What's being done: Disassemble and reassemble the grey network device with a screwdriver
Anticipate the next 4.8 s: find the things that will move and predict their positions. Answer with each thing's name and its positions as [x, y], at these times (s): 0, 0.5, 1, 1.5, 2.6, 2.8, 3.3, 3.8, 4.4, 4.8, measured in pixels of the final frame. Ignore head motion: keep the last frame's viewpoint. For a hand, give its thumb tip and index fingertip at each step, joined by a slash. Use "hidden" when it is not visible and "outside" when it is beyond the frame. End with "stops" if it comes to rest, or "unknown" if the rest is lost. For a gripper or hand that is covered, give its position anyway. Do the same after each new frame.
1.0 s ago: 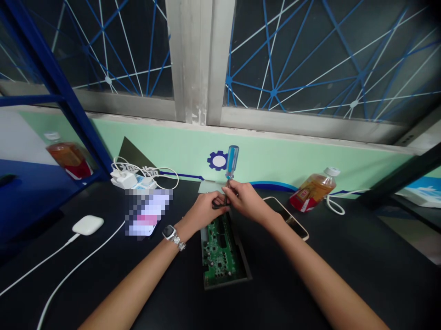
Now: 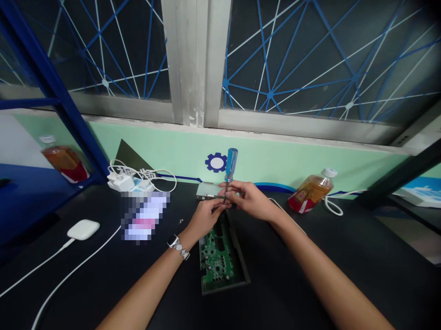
left hand: [227, 206]/[233, 204] [228, 207]/[226, 203] [227, 206]/[231, 204] [229, 207]/[228, 202] [227, 207]/[233, 205] [229, 208]/[228, 205] [226, 206]/[230, 204] [225, 205]/[230, 205] [221, 209]/[225, 207] [213, 210]/[216, 213]
right hand: [226, 194]/[219, 190] [224, 192]/[229, 195] [225, 194]/[221, 188] [224, 194]/[226, 195] [225, 196]/[221, 197] [224, 194]/[224, 197] [227, 188]/[224, 184] [228, 186]/[227, 183] [226, 186]/[236, 184] [227, 183]/[239, 185]

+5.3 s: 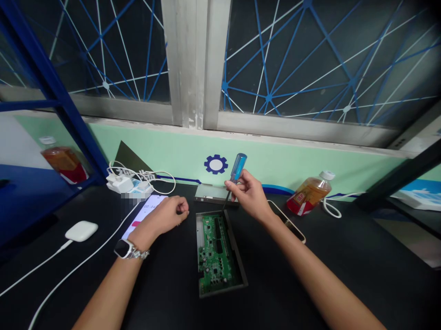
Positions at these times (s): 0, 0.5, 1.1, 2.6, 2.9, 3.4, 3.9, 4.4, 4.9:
blue-handled screwdriver: [233, 182] [240, 180] [242, 182] [234, 186] [237, 185] [239, 184] [239, 184] [238, 184] [230, 182]
small metal screw: hidden hidden [202, 211] [203, 215] [205, 217] [207, 218] hidden hidden hidden
left hand: [188, 212]/[188, 214] [180, 219]/[183, 222] [203, 208]/[202, 213] [203, 218]/[203, 217] [207, 221]/[206, 218] [208, 223]/[207, 223] stops
right hand: [227, 184]/[237, 186] [237, 178]/[237, 179] [231, 181]/[242, 179] [226, 188]/[232, 185] [228, 185]/[235, 183] [230, 184]/[237, 182] [231, 183]/[237, 182] [230, 184]/[236, 183] [219, 188]/[224, 183]

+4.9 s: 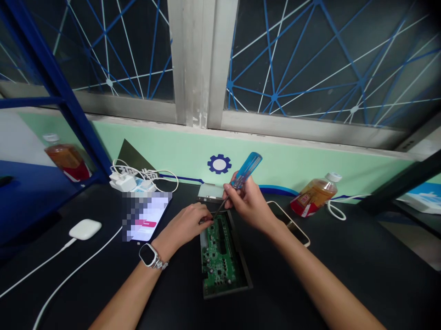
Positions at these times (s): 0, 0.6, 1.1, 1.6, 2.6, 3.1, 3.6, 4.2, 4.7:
blue-handled screwdriver: [237, 182] [217, 181] [215, 181] [211, 183] [209, 180] [211, 182] stops
left hand: [213, 222]/[211, 224] [206, 213]/[208, 215] [206, 213]/[208, 214] [211, 211]/[210, 207] [214, 207]/[216, 203] [213, 208]/[211, 208] [213, 207]/[216, 206] stops
right hand: [226, 188]/[230, 183] [209, 187]/[211, 182] [207, 187]/[208, 181] [204, 189]/[208, 190] [209, 196]/[207, 196] [205, 196]/[210, 194] [207, 195]/[207, 196] [203, 194]/[209, 191] [205, 195]/[206, 196]

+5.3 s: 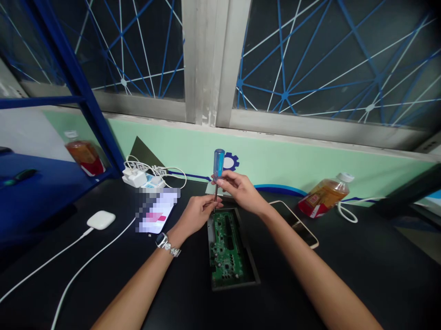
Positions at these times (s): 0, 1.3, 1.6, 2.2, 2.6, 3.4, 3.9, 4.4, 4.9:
blue-handled screwdriver: [217, 178] [227, 175] [284, 186] [306, 218] [302, 221] [288, 225] [284, 222] [279, 185] [271, 185]
grey network device case with green circuit board: [230, 248] [230, 248] [231, 256] [237, 262] [227, 257] [219, 253] stops
left hand: [219, 203]/[224, 205] [212, 209]/[214, 213] [226, 223]/[221, 208] [261, 259]/[256, 243] [217, 223]/[218, 219] [190, 217]/[192, 219] [201, 212]/[201, 216] [213, 203]/[212, 202] [211, 203]/[209, 200]
right hand: [218, 183]/[215, 181] [221, 178]/[235, 177] [285, 179]/[284, 184] [310, 209]/[306, 216] [306, 212]/[302, 219] [290, 216]/[287, 221] [288, 216]/[283, 221] [273, 183]/[279, 183] [262, 182]/[269, 183]

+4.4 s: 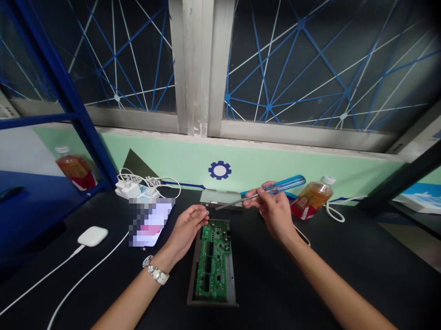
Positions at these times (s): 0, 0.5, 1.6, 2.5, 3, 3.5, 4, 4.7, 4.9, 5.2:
blue-handled screwdriver: [265, 192] [258, 192] [235, 189] stops
left hand: [206, 212]/[206, 211] [204, 211]/[202, 209] [228, 218]/[230, 216] [228, 214]/[233, 214] [232, 216]/[232, 210] [230, 214]/[231, 215] [234, 215]/[233, 209] [228, 215]/[234, 217] [232, 216]/[234, 211] [231, 215]/[230, 215]
right hand: [259, 190]/[265, 189] [250, 189]/[257, 190] [228, 195]/[230, 189] [226, 203]/[225, 199] [227, 201]/[228, 202] [224, 202]/[225, 198] [226, 202]/[227, 203] [230, 203]/[223, 200] [228, 202]/[229, 206] [224, 202]/[231, 204]

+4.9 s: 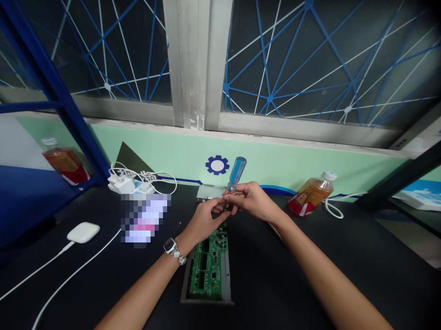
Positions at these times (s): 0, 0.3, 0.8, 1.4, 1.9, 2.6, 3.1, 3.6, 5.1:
blue-handled screwdriver: [232, 186] [230, 184] [230, 185] [230, 186] [229, 186] [233, 185] [243, 179] [256, 177] [253, 177]
small metal screw: [180, 223] [180, 223] [180, 223] [180, 223] [180, 223] hidden hidden [206, 200] [203, 198]
left hand: [228, 212]/[231, 208] [228, 211]/[227, 211] [226, 209]/[233, 210] [226, 210]/[232, 208] [224, 210]/[230, 212] [182, 220]/[177, 222] [196, 207]/[195, 210] [203, 203]/[204, 203] [201, 201]/[203, 200]
right hand: [225, 198]/[226, 202] [220, 198]/[227, 201] [221, 197]/[226, 201] [225, 190]/[227, 186] [224, 186]/[241, 192] [227, 186]/[239, 191] [241, 176]/[244, 177] [249, 171]/[259, 175] [244, 178]/[249, 174]

